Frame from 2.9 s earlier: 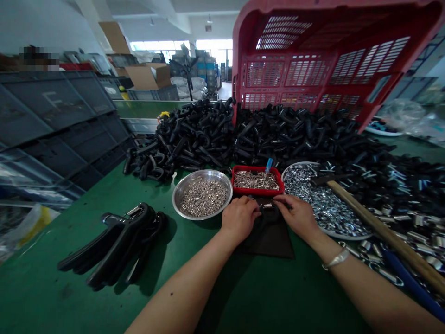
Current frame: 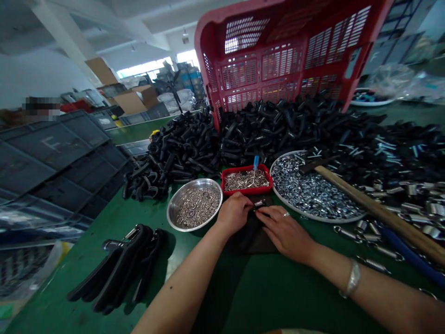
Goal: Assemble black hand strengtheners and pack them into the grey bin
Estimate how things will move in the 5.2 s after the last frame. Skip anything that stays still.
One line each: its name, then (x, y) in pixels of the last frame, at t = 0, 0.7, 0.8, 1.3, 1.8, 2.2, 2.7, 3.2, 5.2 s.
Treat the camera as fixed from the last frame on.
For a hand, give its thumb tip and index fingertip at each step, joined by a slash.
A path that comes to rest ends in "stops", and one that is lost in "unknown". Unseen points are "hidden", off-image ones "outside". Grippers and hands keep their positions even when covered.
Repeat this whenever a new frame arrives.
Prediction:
black hand strengthener: (253, 215) (256, 216) (255, 216) (255, 216) (257, 218) (256, 217) (254, 215) (255, 219) (90, 261)
wooden-handled hammer: (365, 201) (365, 201) (365, 201) (365, 201) (364, 199) (370, 209) (333, 203) (311, 226) (304, 175)
left hand: (250, 206)/(252, 206) (250, 210)/(251, 210) (249, 210)/(250, 210) (249, 210)/(251, 209) (251, 213)/(258, 209) (260, 233)/(256, 211) (252, 232)/(256, 210) (248, 232)/(257, 211) (90, 251)/(84, 265)
right hand: (267, 227)/(255, 215) (268, 227)/(255, 216) (268, 226)/(255, 216) (267, 228)/(255, 217) (377, 212)/(363, 200) (369, 216)/(355, 201) (349, 240)/(332, 206) (341, 248)/(313, 221) (252, 244)/(245, 226)

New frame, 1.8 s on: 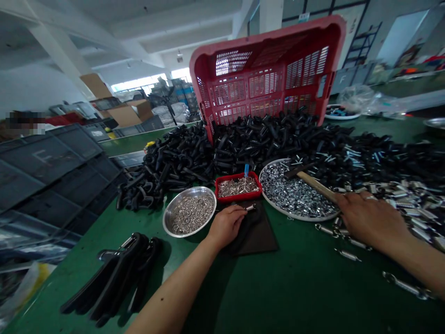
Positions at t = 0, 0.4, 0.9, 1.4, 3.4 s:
black hand strengthener: (248, 220) (247, 219) (246, 217) (246, 220) (89, 269)
wooden-handled hammer: (337, 199) (339, 206) (307, 201) (292, 222) (280, 178)
left hand: (243, 215)/(249, 211) (251, 233)/(248, 214) (244, 233)/(247, 213) (240, 233)/(248, 213) (91, 257)/(81, 274)
right hand: (346, 208)/(336, 199) (338, 211)/(328, 199) (321, 231)/(306, 204) (316, 239)/(294, 218) (242, 239)/(236, 225)

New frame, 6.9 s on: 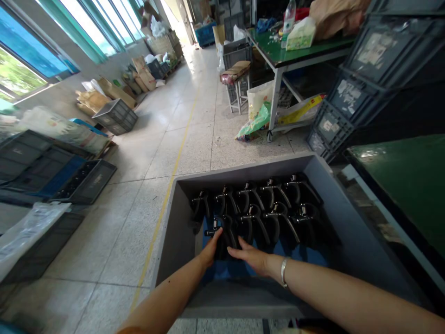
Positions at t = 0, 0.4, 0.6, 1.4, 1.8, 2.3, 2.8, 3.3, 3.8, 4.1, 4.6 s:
stack of black hand strengtheners: (222, 235) (228, 230) (227, 232) (228, 233) (229, 235) (228, 237) (230, 235) (229, 233) (230, 233) stops
left hand: (222, 229)/(229, 233) (228, 222)/(227, 225) (228, 222)/(230, 225) (227, 244)/(220, 236) (225, 240)/(218, 231) (228, 243)/(226, 245) (229, 247)/(228, 246) (227, 242)/(228, 241) (229, 239)/(225, 244) (229, 241)/(222, 248) (228, 248)/(223, 250)
right hand: (229, 249)/(229, 237) (225, 241)/(230, 231) (224, 254)/(236, 235) (285, 264)/(279, 257) (244, 288)/(237, 278) (237, 265)/(233, 260) (238, 263)/(235, 251) (233, 261)/(231, 256) (232, 278)/(229, 269) (237, 275)/(237, 257) (236, 265)/(238, 266)

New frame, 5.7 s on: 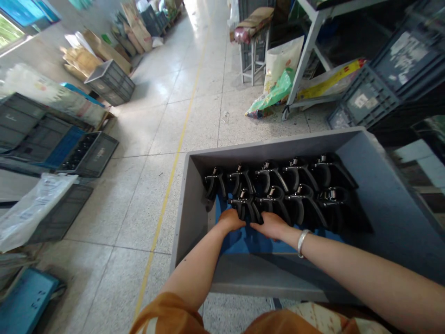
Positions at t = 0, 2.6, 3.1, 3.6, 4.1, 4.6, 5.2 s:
left hand: (243, 225)/(238, 221) (235, 207)/(232, 204) (237, 203)/(232, 201) (246, 200)/(241, 199) unknown

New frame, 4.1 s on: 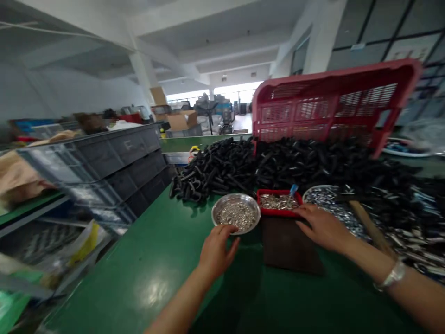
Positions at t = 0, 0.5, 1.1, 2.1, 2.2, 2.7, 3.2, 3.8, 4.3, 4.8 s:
black plastic handle: hidden hidden hidden hidden hidden hidden (370, 243) (379, 259) (342, 244) (349, 230)
metal coil spring: hidden hidden hidden hidden hidden outside (427, 244) (396, 286) (330, 270) (330, 270)
left hand: (238, 238)/(239, 230) (295, 232)/(296, 233) (296, 230)/(295, 232) (296, 191)/(295, 188) (296, 182)/(296, 178) (303, 180)/(298, 176) (402, 242)/(389, 236) (417, 281)/(409, 280) (349, 251)/(347, 250) (342, 231)/(347, 230)
right hand: (298, 219)/(292, 212) (350, 192)/(349, 190) (388, 209)/(387, 205) outside outside outside outside (411, 254)/(403, 252) (389, 250)/(378, 236) (405, 243)/(385, 238)

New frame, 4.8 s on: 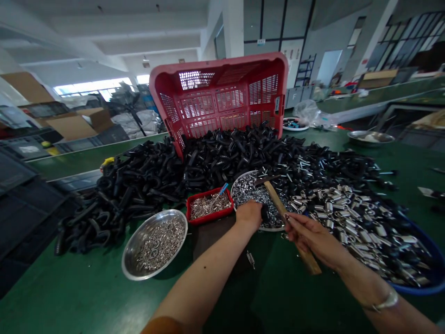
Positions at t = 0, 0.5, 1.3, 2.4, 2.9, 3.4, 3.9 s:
black plastic handle: (264, 213) (242, 242) (233, 263) (219, 253) (222, 254) (221, 256) (218, 257)
small metal fitting: hidden (253, 224) (230, 235) hidden (218, 232) stops
left hand: (259, 216)/(263, 213) (248, 222)/(246, 223) (238, 244)/(240, 250) (210, 230)/(220, 237) (216, 231)/(227, 237) (218, 231)/(224, 237) (220, 232)/(224, 236)
right hand: (290, 221)/(282, 215) (258, 226)/(255, 220) (232, 227)/(230, 219) (264, 219)/(261, 219) (226, 234)/(222, 235) (226, 237)/(218, 232) (238, 225)/(236, 219)

